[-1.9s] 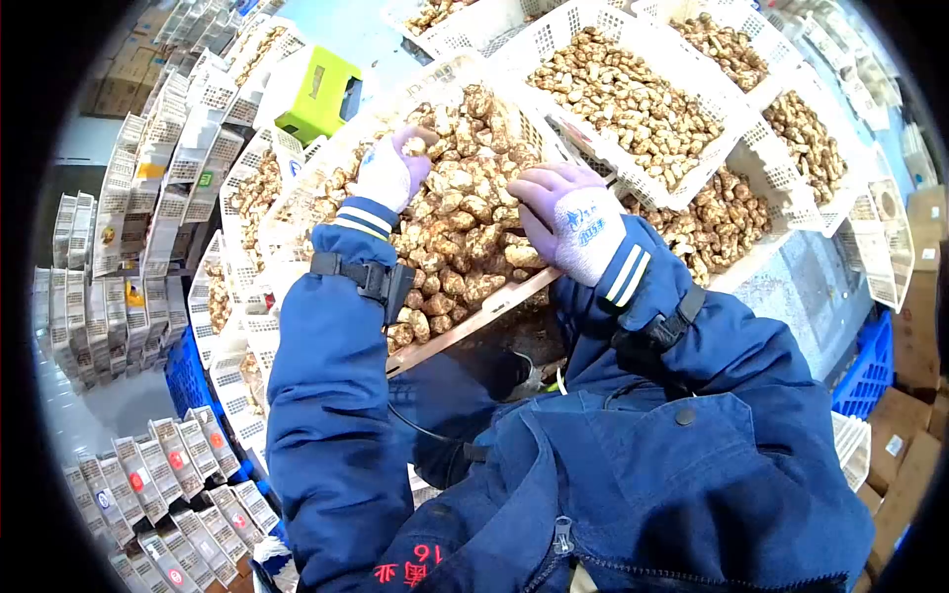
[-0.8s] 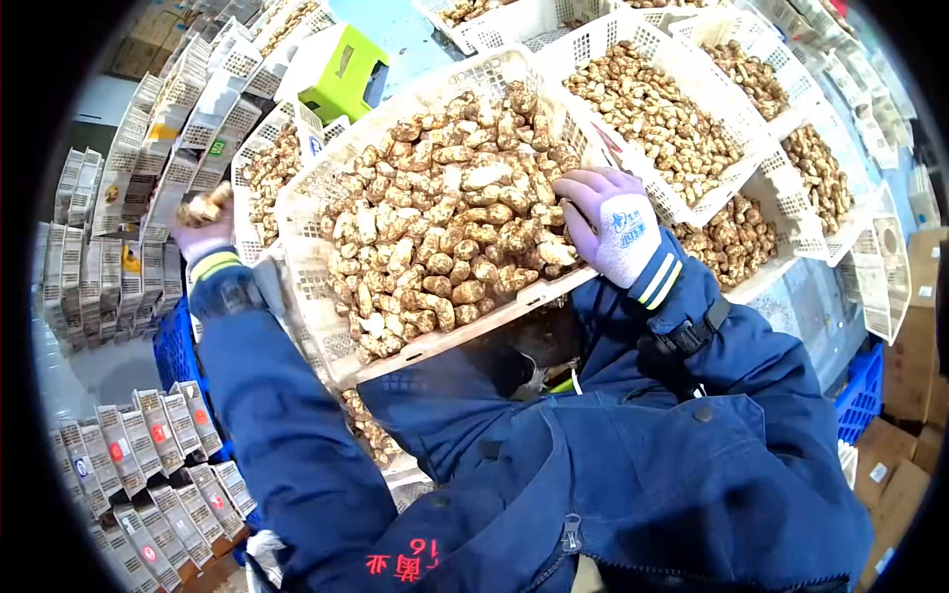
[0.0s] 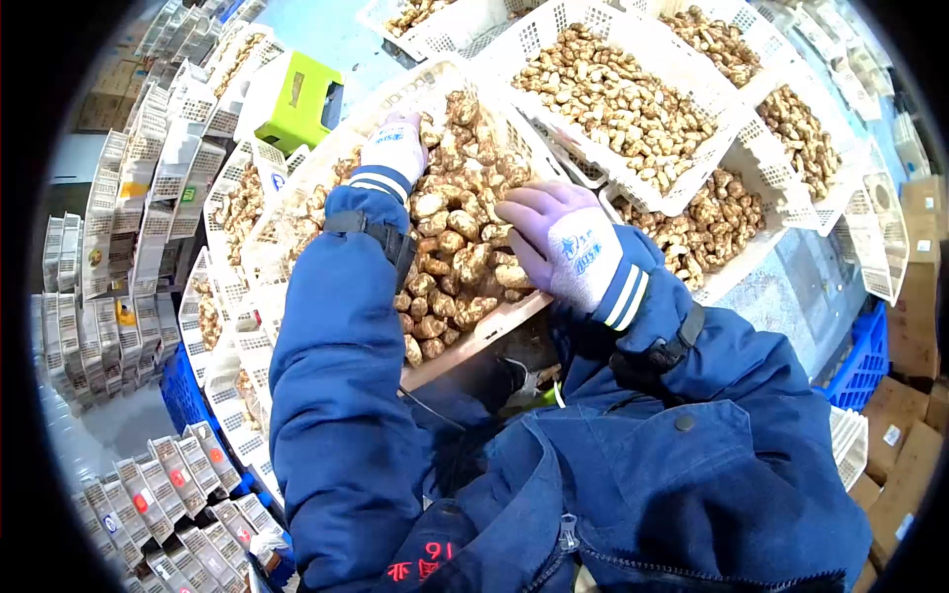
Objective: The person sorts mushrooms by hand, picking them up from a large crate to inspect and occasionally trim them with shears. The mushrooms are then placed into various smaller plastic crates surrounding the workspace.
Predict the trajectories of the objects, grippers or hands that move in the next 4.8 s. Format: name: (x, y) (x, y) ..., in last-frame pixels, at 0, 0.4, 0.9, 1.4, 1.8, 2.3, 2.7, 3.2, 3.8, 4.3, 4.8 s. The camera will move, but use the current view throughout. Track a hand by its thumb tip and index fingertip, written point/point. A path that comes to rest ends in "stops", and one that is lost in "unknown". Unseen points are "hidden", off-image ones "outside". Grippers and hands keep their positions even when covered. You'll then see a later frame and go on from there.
large white plastic crate of mushrooms: (423, 219) (415, 225) (392, 254) (390, 253) (387, 254) (386, 258) (385, 246) (386, 251) (371, 270) (374, 266) (373, 261)
handful of brown-and-cream mushrooms: hidden hidden (293, 233) (305, 219) (286, 250) (266, 287) (285, 243) (319, 183) (222, 328) hidden hidden
left hand: (420, 146)/(415, 125) (429, 149)/(407, 136) (273, 257)/(280, 217) (281, 210)/(295, 197) (376, 230)/(383, 203) (236, 269)/(259, 253) (358, 169)/(338, 149) (313, 201)/(305, 176) (198, 314)/(208, 296) (321, 264)/(309, 248) (442, 220)/(393, 158)

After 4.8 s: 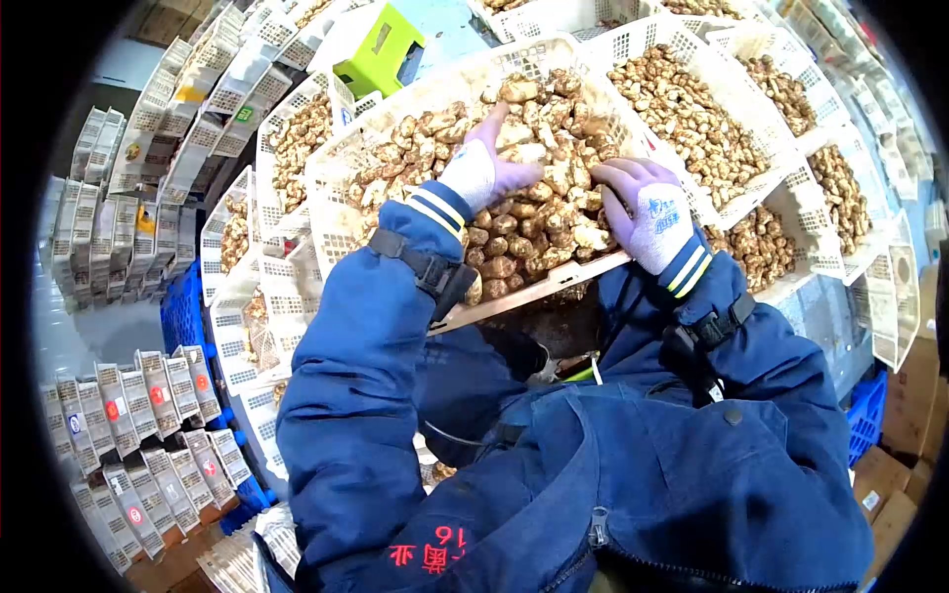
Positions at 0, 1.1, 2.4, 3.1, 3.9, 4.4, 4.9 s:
large white plastic crate of mushrooms: (474, 181) (474, 187) (496, 169) (471, 188) stops
handful of brown-and-cream mushrooms: hidden hidden hidden (350, 176) hidden hidden (395, 229)
left hand: (541, 167)/(502, 104) (456, 226)/(451, 182) (500, 133)/(500, 121) (345, 175)/(355, 151) (435, 166)/(416, 154) (382, 202)/(378, 170) (405, 241)/(400, 234)

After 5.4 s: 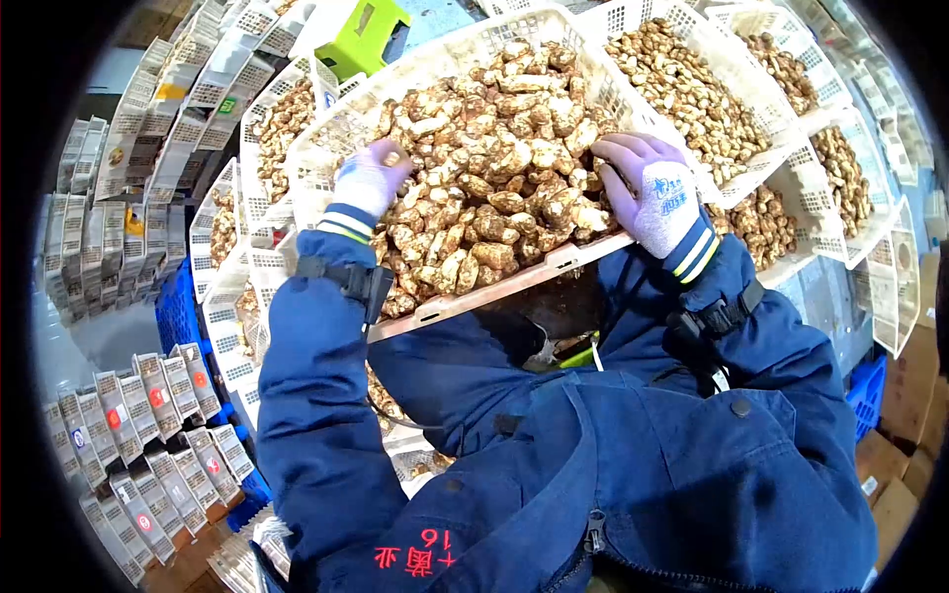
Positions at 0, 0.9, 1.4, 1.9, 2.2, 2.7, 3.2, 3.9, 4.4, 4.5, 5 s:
handful of brown-and-cream mushrooms: (393, 157) (392, 185) (373, 175) (350, 219) (334, 252) hidden hidden hidden hidden hidden hidden
handful of brown-and-cream mushrooms: hidden hidden hidden hidden hidden hidden (351, 208) (334, 192) (320, 178) (370, 149) (343, 182)
left hand: (400, 166)/(397, 157) (397, 200)/(392, 188) (401, 183)/(392, 179) (454, 206)/(439, 191) (318, 225)/(336, 209) (214, 162)/(212, 162) (361, 215)/(350, 200) (382, 259)/(377, 233) (338, 167)/(336, 165) (386, 153)/(353, 135) (327, 176)/(336, 157)

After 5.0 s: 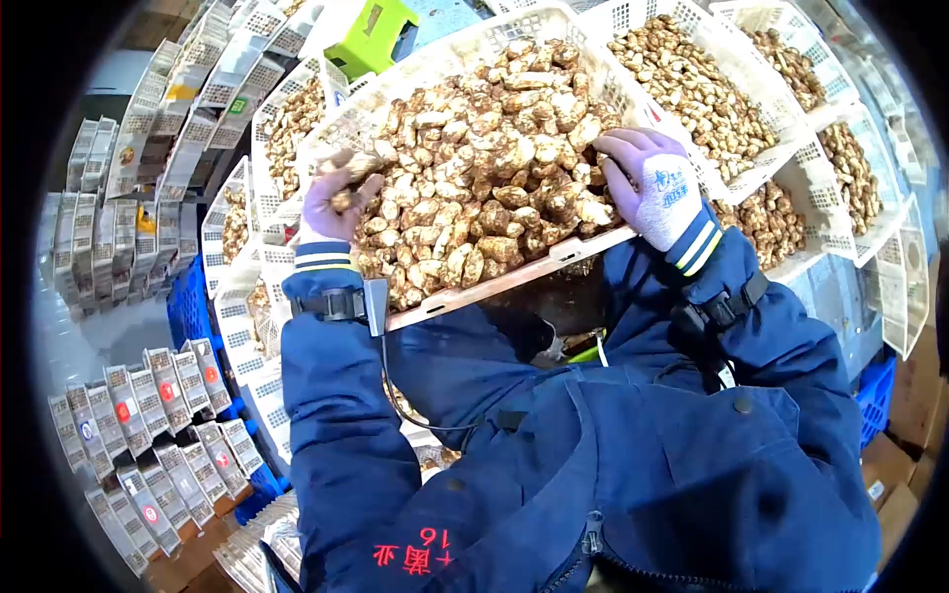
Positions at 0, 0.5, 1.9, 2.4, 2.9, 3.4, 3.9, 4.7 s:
large white plastic crate of mushrooms: (474, 160) (475, 154) (469, 158) (476, 158) (477, 153) (472, 157) (455, 171) (461, 163)
handful of brown-and-cream mushrooms: (351, 178) hidden (402, 128) (425, 203) (444, 126) (447, 137) (212, 158) hidden
left hand: (336, 172)/(344, 154) (428, 128)/(397, 119) (413, 151)/(426, 121) (421, 228)/(453, 203) (457, 137)/(449, 123) (458, 157)/(454, 127) (194, 158)/(214, 150) (456, 197)/(451, 161)

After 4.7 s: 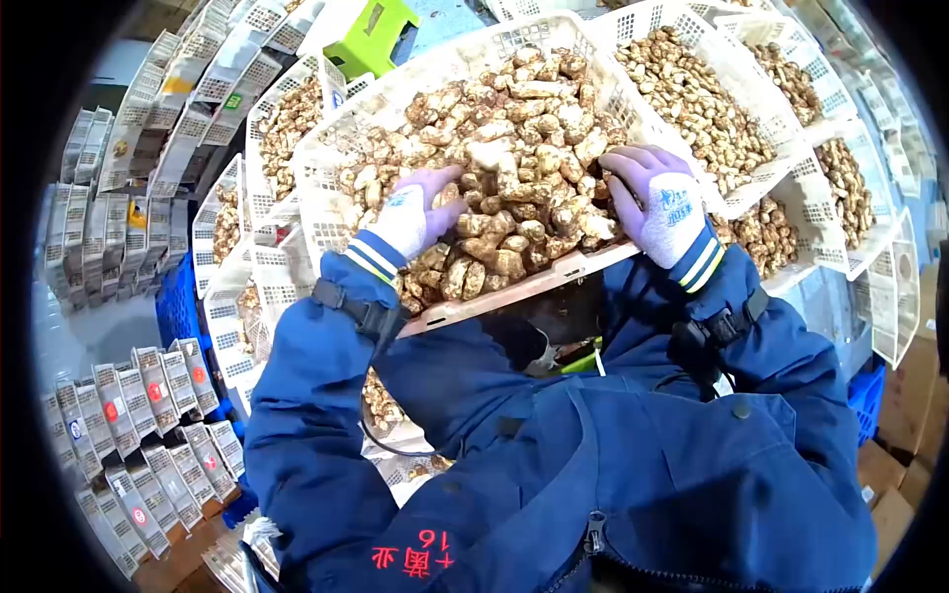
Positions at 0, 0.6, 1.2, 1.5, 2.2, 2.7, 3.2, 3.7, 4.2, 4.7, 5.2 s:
large white plastic crate of mushrooms: (469, 173) (472, 165) (467, 178) (467, 180) (489, 163) (483, 170) (476, 180) (490, 173) (481, 179) stops
pale elongated mushroom: hidden hidden (387, 161) (399, 191) hidden hidden hidden hidden hidden hidden hidden
handful of small pale mushrooms: hidden hidden hidden hidden hidden (448, 137) (396, 175) (399, 189) (401, 203) (349, 218) (335, 229)
left hand: (459, 206)/(454, 169) (394, 139)/(387, 140) (368, 178)/(395, 128) (372, 192)/(399, 149) (502, 139)/(501, 115) (419, 130)/(457, 118) (392, 182)/(404, 155) (469, 200)/(465, 165) (394, 188)/(423, 170) (336, 196)/(359, 185) (441, 225)/(442, 207)

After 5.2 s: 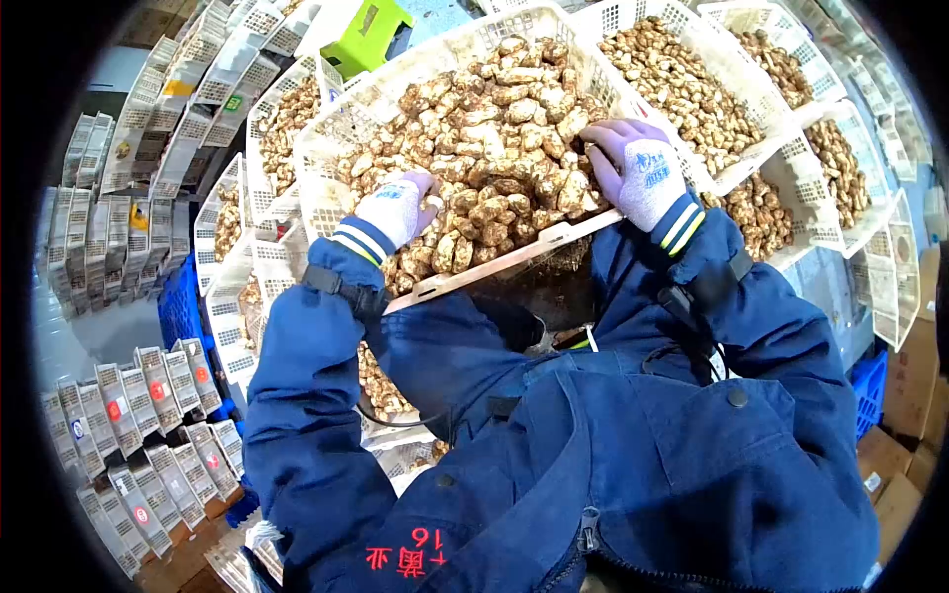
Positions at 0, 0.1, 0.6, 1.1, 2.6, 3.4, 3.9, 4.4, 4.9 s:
handful of small pale mushrooms: (330, 208) (327, 210) (313, 220) hidden hidden (311, 233) (339, 217) (372, 201) (410, 184)
left hand: (432, 205)/(433, 188) (433, 207)/(427, 188) (290, 210)/(306, 176) (407, 219)/(398, 205) (413, 161)/(418, 162) (277, 215)/(305, 190) (428, 231)/(415, 214) (454, 157)/(456, 138) (406, 153)/(421, 146)

